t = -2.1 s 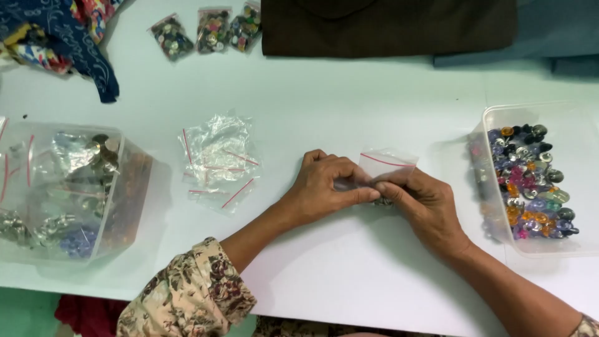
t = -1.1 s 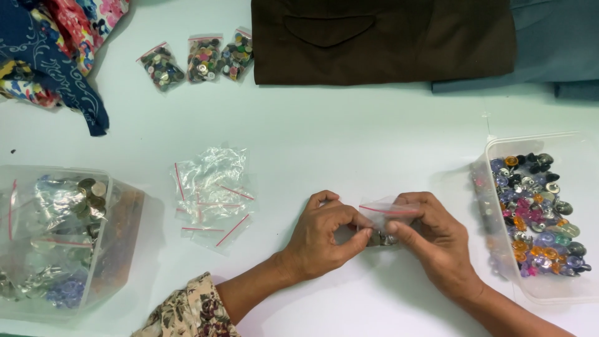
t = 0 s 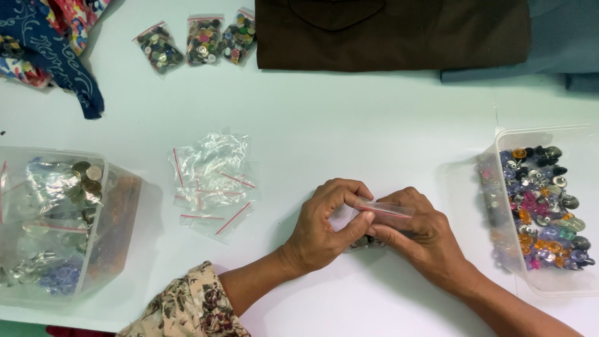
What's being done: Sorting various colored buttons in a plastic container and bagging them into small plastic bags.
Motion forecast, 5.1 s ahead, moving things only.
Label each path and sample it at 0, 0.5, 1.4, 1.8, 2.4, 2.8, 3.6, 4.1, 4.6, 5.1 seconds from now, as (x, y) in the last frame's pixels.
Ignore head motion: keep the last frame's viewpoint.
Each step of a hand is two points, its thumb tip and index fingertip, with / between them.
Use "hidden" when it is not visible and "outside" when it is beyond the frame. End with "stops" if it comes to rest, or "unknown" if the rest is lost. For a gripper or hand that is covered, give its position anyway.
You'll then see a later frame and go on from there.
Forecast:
zip bag of metal buttons: (376, 223) (378, 221) (378, 231) (383, 227) (358, 216) (224, 254) (14, 196) (17, 201) hidden hidden
left hand: (369, 214)/(367, 212) (368, 215)/(364, 211) (375, 221)/(374, 221) (375, 221)/(374, 220) (327, 199)/(321, 196) (155, 270)/(153, 265) outside outside outside (538, 215)/(563, 171)
right hand: (374, 230)/(364, 209) (396, 221)/(384, 203) (398, 223)/(395, 212) (372, 231)/(369, 227) (363, 233)/(357, 221) (276, 250)/(274, 202) (23, 189)/(22, 183) (2, 198)/(11, 177) (104, 195)/(60, 131) outside/(598, 142)

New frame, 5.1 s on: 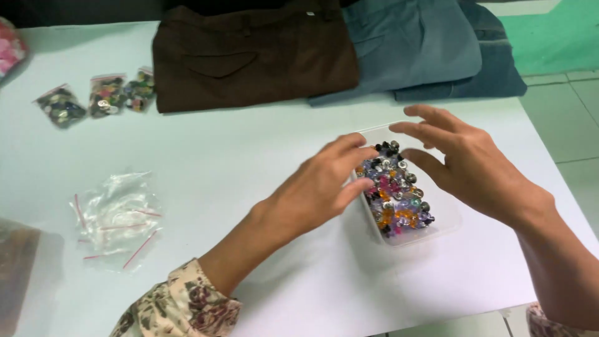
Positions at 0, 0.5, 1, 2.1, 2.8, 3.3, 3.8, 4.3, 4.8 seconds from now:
left hand: (370, 185)/(376, 151) (385, 210)/(375, 174) (382, 213)/(395, 200) (383, 221)/(388, 189) (410, 186)/(426, 168) (389, 173)/(403, 171) (397, 193)/(386, 188) (390, 187)/(385, 179) (291, 180)/(289, 174)
right hand: (408, 156)/(391, 129) (402, 214)/(390, 185) (434, 199)/(424, 206) (403, 236)/(401, 182) (423, 186)/(412, 168) (429, 182)/(424, 176) (420, 181)/(414, 178) (410, 180)/(406, 171) (310, 180)/(309, 178)

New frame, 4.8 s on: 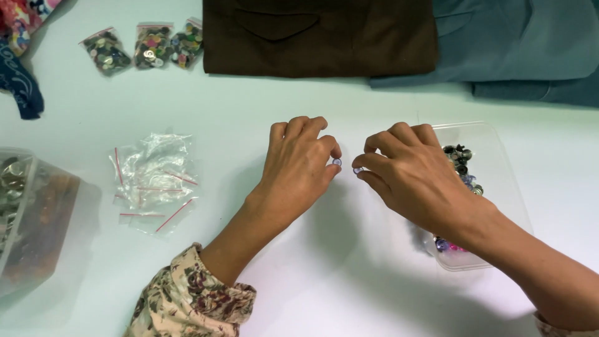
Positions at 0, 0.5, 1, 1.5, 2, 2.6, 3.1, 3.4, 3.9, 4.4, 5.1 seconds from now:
translucent purple button: (336, 163) (325, 177) (315, 190) stops
translucent purple button: (358, 170) (327, 186) stops
translucent purple button: hidden hidden hidden hidden (449, 206) (388, 196) (344, 190) (320, 186) stops
left hand: (336, 165)/(335, 158) (321, 167)/(320, 158) (428, 213)/(443, 208) (440, 207)/(442, 209) (426, 176)/(418, 167) (303, 153)/(312, 160) (366, 167)/(355, 172) (413, 213)/(428, 223) (409, 176)/(420, 185) (419, 162)/(422, 176) (362, 179)/(344, 186)
right hand: (360, 170)/(359, 167) (353, 172)/(349, 159) (468, 229)/(466, 221) (459, 234)/(460, 230) (455, 216)/(450, 200) (331, 171)/(330, 163) (423, 189)/(407, 177) (466, 232)/(455, 215) (466, 213)/(446, 201) (461, 215)/(449, 206) (431, 231)/(428, 214)

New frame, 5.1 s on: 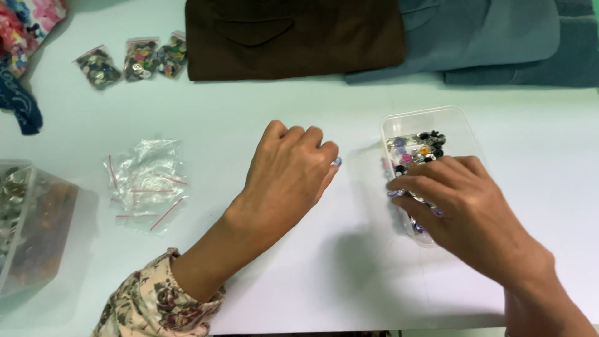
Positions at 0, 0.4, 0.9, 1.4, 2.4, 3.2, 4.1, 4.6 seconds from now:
translucent purple button: (337, 162) (300, 192) hidden hidden hidden hidden (298, 196) (298, 196)
translucent purple button: (394, 194) (309, 195) hidden hidden hidden hidden (306, 190) (306, 190)
translucent purple button: hidden hidden hidden hidden (397, 146) (297, 216) stops
left hand: (333, 161)/(317, 168) (287, 200)/(284, 196) (315, 188)/(314, 183) (399, 140)/(389, 136) (359, 138)/(345, 131) (318, 202)/(311, 187) (442, 157)/(439, 152) (438, 157)/(438, 153)
right hand: (396, 203)/(393, 187) (312, 198)/(311, 191) (349, 193)/(347, 181) (413, 155)/(411, 150) (402, 154)/(399, 143) (339, 206)/(338, 192) (456, 167)/(454, 157) (463, 153)/(461, 145)

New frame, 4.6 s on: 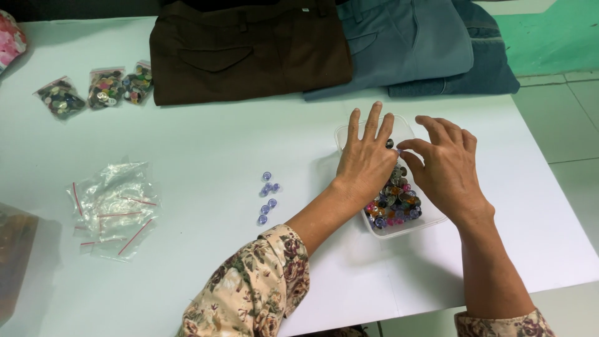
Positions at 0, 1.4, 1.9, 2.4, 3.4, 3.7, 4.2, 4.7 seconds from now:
small clear zip bag with red strip: hidden hidden hidden (71, 211) (227, 192) (225, 212) (229, 211) (220, 213)
left hand: (387, 162)/(386, 158) (244, 176)/(243, 170) (79, 225)/(81, 213) (71, 239)/(78, 228) (222, 199)/(214, 200) (219, 203)/(213, 210) (234, 216)/(214, 195) (231, 215)/(219, 192)
right hand: (406, 157)/(404, 150) (252, 177)/(249, 167) (127, 195)/(113, 182) (101, 199)/(99, 197) (245, 202)/(237, 188) (239, 224)/(241, 206) (246, 222)/(247, 217) (238, 220)/(228, 216)

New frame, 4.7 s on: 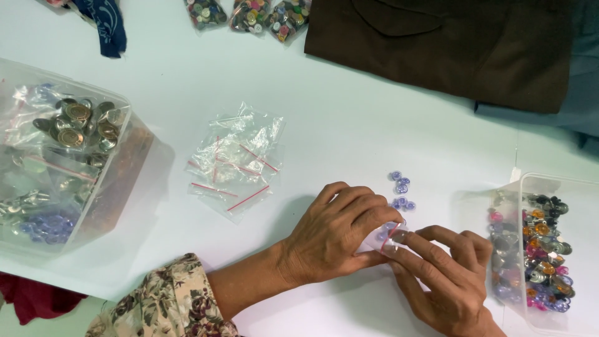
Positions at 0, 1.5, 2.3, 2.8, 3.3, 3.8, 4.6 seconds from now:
small clear zip bag with red strip: (382, 239) (379, 232) (376, 213) (385, 231) (390, 229) (392, 227) (388, 218)
left hand: (404, 252)/(397, 217) (395, 252)/(389, 213) (398, 238)/(385, 191) (403, 258)/(396, 210) (403, 259)/(395, 207) (401, 255)/(396, 205) (399, 242)/(389, 197)
right hand: (397, 253)/(389, 245) (407, 252)/(406, 238) (376, 253)/(376, 240) (418, 247)/(418, 233) (422, 218)/(417, 198) (414, 217)/(410, 200) (407, 222)/(417, 185)

